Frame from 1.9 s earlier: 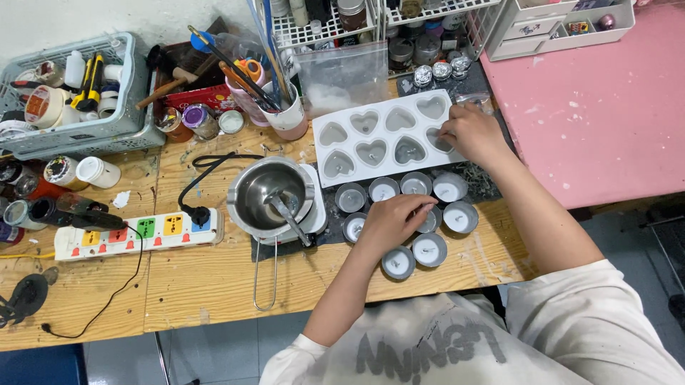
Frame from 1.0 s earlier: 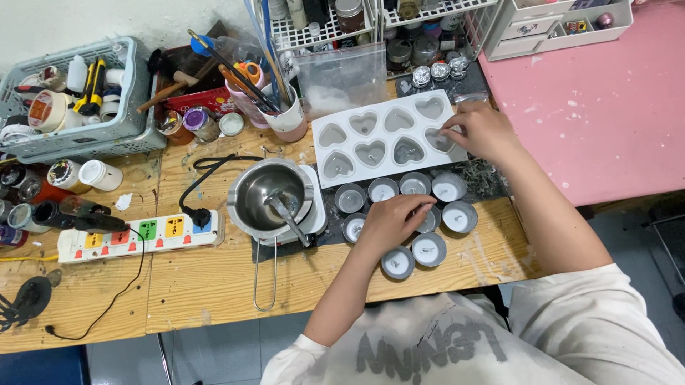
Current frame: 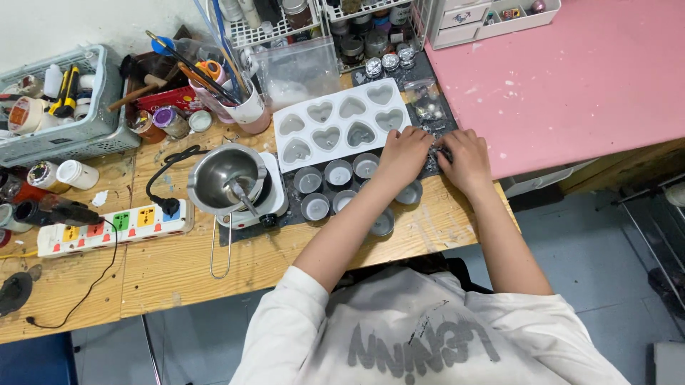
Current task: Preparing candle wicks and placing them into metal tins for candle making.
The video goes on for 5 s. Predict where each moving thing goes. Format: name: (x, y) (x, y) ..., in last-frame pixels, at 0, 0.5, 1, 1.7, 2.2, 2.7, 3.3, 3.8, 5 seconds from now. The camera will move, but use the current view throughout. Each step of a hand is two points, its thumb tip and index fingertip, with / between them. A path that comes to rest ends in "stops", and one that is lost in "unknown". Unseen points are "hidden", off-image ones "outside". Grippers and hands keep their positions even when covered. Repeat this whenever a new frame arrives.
metal tweezers: (467, 193) (467, 193) (467, 193) (467, 193) (467, 193) (467, 193) (467, 193) hidden (427, 136)
candle wick with metal base: hidden hidden hidden hidden hidden (438, 151) (442, 149) (412, 175) hidden
left hand: (422, 152)/(428, 141) (421, 146)/(420, 147) (424, 143)/(425, 145) (423, 142)/(424, 143) (422, 142)/(420, 145) (421, 148)/(421, 148) (438, 155)/(437, 148) (408, 180)/(406, 171) (360, 178)/(352, 177)
right hand: (439, 156)/(440, 145) (444, 157)/(440, 146) (447, 153)/(443, 145) (437, 159)/(439, 148) (431, 165)/(435, 151) (436, 157)/(444, 147) (450, 157)/(452, 145) (418, 184)/(416, 171) (432, 136)/(432, 134)

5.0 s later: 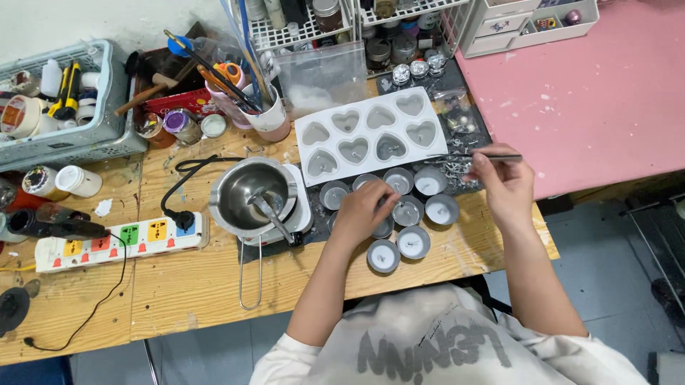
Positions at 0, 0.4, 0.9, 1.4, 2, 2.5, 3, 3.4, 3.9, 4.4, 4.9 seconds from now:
metal tweezers: (476, 157) (420, 140) (409, 141) (437, 133) (507, 166) (513, 182) (475, 199) (475, 209) stops
candle wick with metal base: hidden hidden hidden hidden hidden hidden (398, 193) (411, 202) (409, 196) (403, 192) (389, 150)
left hand: (398, 197)/(389, 195) (404, 201)/(391, 199) (404, 200)/(392, 200) (401, 198)/(392, 196) (396, 192)/(390, 189) (395, 193)/(393, 187) (393, 193)/(395, 185) (404, 204)/(406, 198) (403, 204)/(407, 194) (400, 200)/(399, 190) (389, 192)/(386, 187)
right hand: (480, 156)/(478, 153) (415, 142)/(417, 138) (403, 147)/(404, 141) (437, 134)/(438, 130) (497, 166)/(499, 158) (504, 182)/(509, 174) (470, 205)/(473, 190) (417, 212)/(417, 200) (418, 205)/(414, 198) (410, 196)/(409, 189) (395, 151)/(397, 144)

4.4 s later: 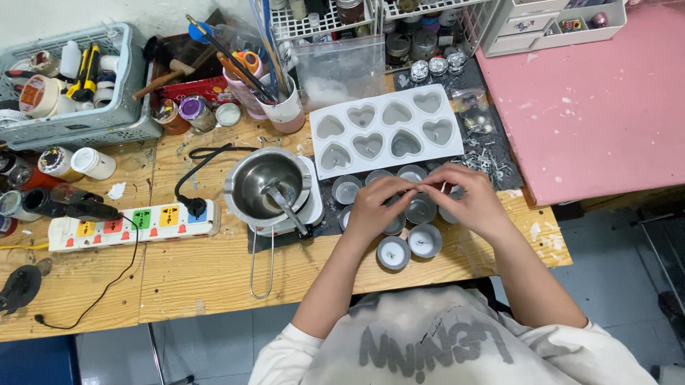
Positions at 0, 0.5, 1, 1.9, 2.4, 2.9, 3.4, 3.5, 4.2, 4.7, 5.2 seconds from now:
candle wick with metal base: (417, 186) (404, 143) stops
left hand: (413, 194)/(413, 184) (402, 186)/(400, 180) (392, 187)/(388, 171) (393, 185)/(384, 169) (392, 185)/(383, 170) (391, 185)/(388, 166) (451, 202)/(453, 186) (458, 194)/(458, 180) (451, 163)/(452, 164) (452, 160)/(449, 160) (451, 157)/(449, 158)
right hand: (424, 191)/(423, 184) (409, 144)/(412, 138) (406, 145)/(405, 139) (406, 145)/(405, 140) (406, 145)/(403, 137) (478, 126)/(484, 117) (466, 173)/(467, 160) (466, 173)/(469, 161) (466, 175)/(471, 165) (466, 175)/(472, 169) (467, 181)/(473, 172)

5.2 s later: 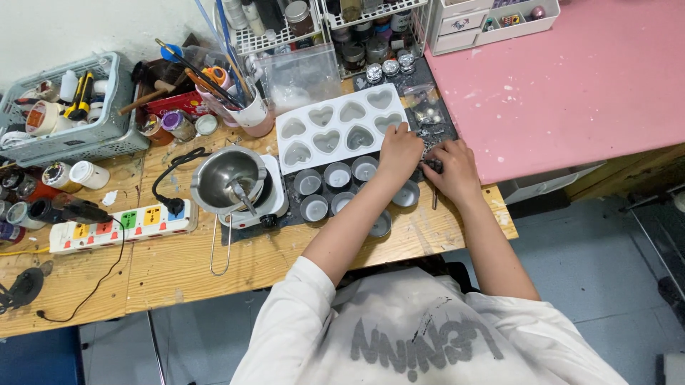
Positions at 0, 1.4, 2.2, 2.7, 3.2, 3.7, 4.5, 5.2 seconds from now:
candle wick with metal base: hidden hidden (433, 154) (397, 176) (376, 175) (313, 121) (291, 129) (289, 129)
left hand: (412, 148)/(411, 150) (422, 154)/(417, 152) (426, 163)/(429, 154) (392, 184)/(392, 177) (370, 186)/(372, 177) (357, 177)/(360, 175) (360, 182)/(357, 188) (360, 183)/(358, 189)
right hand: (425, 169)/(429, 159) (431, 163)/(433, 159) (442, 155)/(457, 157) (407, 180)/(412, 164) (385, 176)/(382, 170) (321, 124)/(318, 118) (296, 131)/(292, 128) (295, 133)/(289, 130)

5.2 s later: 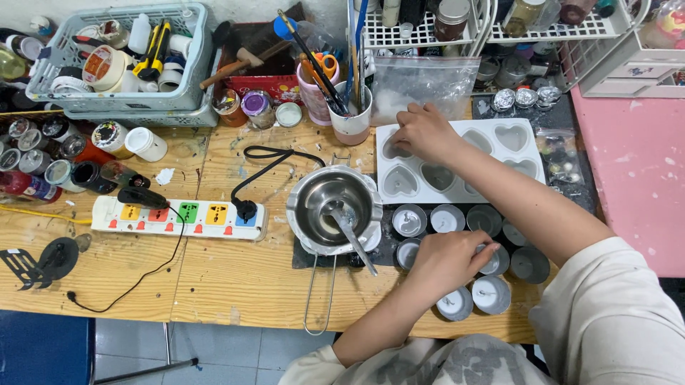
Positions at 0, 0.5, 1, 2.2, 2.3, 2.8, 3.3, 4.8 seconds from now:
candle wick with metal base: hidden hidden hidden hidden hidden (583, 210) (557, 261) (472, 141)
left hand: (497, 249)/(485, 249) (496, 248)/(485, 247) (495, 234)/(494, 227) (542, 214)/(541, 216) (540, 214)/(540, 216) (584, 209)/(569, 191) (553, 269)/(554, 254) (499, 250)/(500, 235)
right hand: (401, 150)/(395, 145) (409, 142)/(408, 136) (591, 190)/(597, 183) (580, 205)/(582, 193) (574, 197)/(577, 184) (588, 217)/(593, 212) (568, 272)/(572, 263) (476, 146)/(477, 141)

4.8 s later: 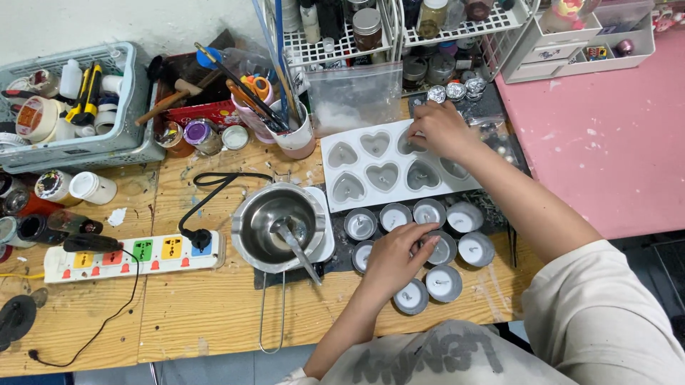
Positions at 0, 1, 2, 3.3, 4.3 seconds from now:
candle wick with metal base: (410, 140) (408, 139) (412, 140) (424, 153) (424, 153)
left hand: (436, 241)/(437, 226) (436, 241)/(437, 228) (436, 241)/(437, 228) (482, 204)/(488, 202) (520, 265)/(520, 255)
right hand: (414, 144)/(414, 139) (413, 145)/(411, 140) (418, 135)/(419, 131) (494, 211)/(498, 205) (511, 256)/(514, 247)

